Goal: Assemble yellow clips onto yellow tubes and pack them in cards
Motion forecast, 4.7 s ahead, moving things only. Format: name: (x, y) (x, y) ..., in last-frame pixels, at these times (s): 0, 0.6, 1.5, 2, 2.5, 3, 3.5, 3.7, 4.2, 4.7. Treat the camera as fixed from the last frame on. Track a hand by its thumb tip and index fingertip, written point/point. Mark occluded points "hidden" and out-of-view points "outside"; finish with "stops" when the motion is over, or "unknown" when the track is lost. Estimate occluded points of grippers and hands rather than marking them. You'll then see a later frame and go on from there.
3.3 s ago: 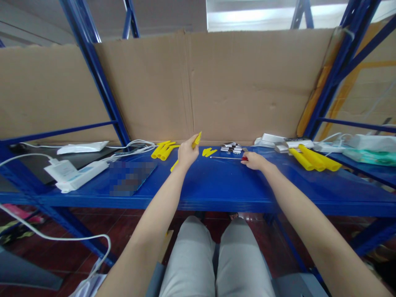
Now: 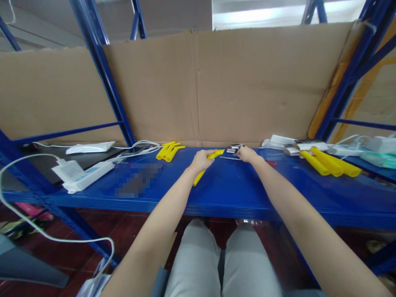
yellow T-shaped scraper: (204, 167) (215, 162) (216, 162) (215, 162) (215, 161) (215, 161) (216, 162) stops
left hand: (213, 159)/(216, 151) (219, 166)/(224, 161) (218, 164)/(223, 158) unknown
right hand: (240, 154)/(237, 156) (239, 155)/(236, 157) (227, 153)/(225, 155) (229, 158)/(226, 163) (229, 158)/(231, 165) (229, 159)/(231, 166) (226, 158)/(227, 163) (226, 159)/(229, 162) (227, 159)/(229, 162) (249, 151)/(244, 151)

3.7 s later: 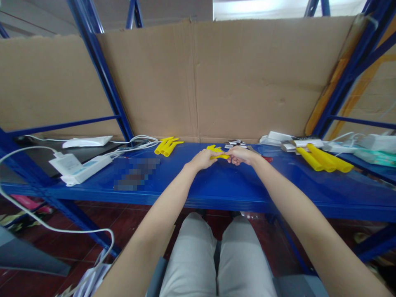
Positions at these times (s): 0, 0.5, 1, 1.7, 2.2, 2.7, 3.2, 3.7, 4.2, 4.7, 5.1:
yellow T-shaped scraper: (215, 157) (216, 157) (216, 156) (216, 156) (216, 156) (216, 157) (216, 157) (216, 156) (217, 153) (209, 158) (209, 165)
red-handled screwdriver: (266, 159) (266, 159) (266, 159) (245, 156) (245, 156) (245, 156) (245, 157) (245, 156) (245, 156) (254, 157) (254, 157)
left hand: (215, 160)/(225, 154) (214, 163)/(226, 154) (213, 159)/(224, 152) (213, 160)/(225, 154) (213, 161)/(225, 154) (213, 161)/(225, 154) (214, 161)/(226, 154) (214, 161)/(226, 154) (214, 158)/(225, 150) (217, 150)/(215, 138) (218, 158)/(217, 148)
right hand: (224, 155)/(226, 157) (224, 154)/(226, 158) (246, 147)/(242, 146) (248, 153)/(241, 150) (249, 152)/(242, 151) (249, 153)/(243, 152) (247, 154)/(245, 155) unknown

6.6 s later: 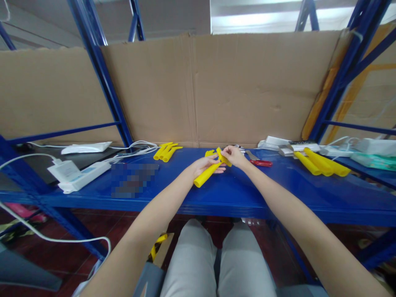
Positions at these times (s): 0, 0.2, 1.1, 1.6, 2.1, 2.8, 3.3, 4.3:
yellow T-shaped scraper: (210, 171) (210, 170) (209, 170) (209, 170) (209, 166) (206, 162) (209, 167) (209, 168)
red-handled screwdriver: (251, 162) (251, 162) (251, 162) (251, 162) (251, 162) (242, 159) (246, 153) (244, 154)
left hand: (219, 163)/(220, 154) (219, 162)/(220, 153) (219, 162)/(219, 153) (220, 161)/(221, 152) (215, 158)/(216, 150) (209, 153)/(209, 144) (215, 159)/(214, 150) (215, 159)/(213, 150)
right hand: (219, 151)/(224, 153) (220, 151)/(223, 153) (219, 151)/(223, 151) (218, 151)/(221, 153) (232, 152)/(233, 152) (246, 160)/(245, 162) (248, 155)/(250, 157) (246, 155)/(249, 157)

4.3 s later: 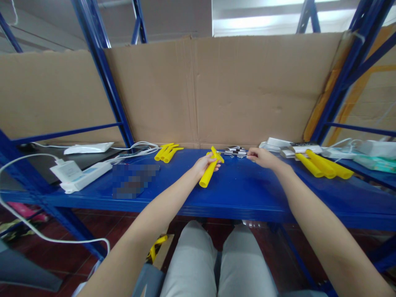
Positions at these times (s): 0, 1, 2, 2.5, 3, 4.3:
yellow T-shaped scraper: (210, 169) (209, 169) (199, 157) (199, 158) hidden (196, 148)
red-handled screwdriver: (245, 156) (244, 155) (233, 154) stops
left hand: (216, 160)/(214, 152) (216, 159)/(211, 150) (206, 153)/(209, 139) (205, 153)/(208, 139) unknown
right hand: (248, 156)/(250, 158) (247, 154)/(246, 159) (239, 160)/(243, 160) (235, 157)/(231, 157) (237, 162)/(243, 160) (238, 159)/(238, 159)

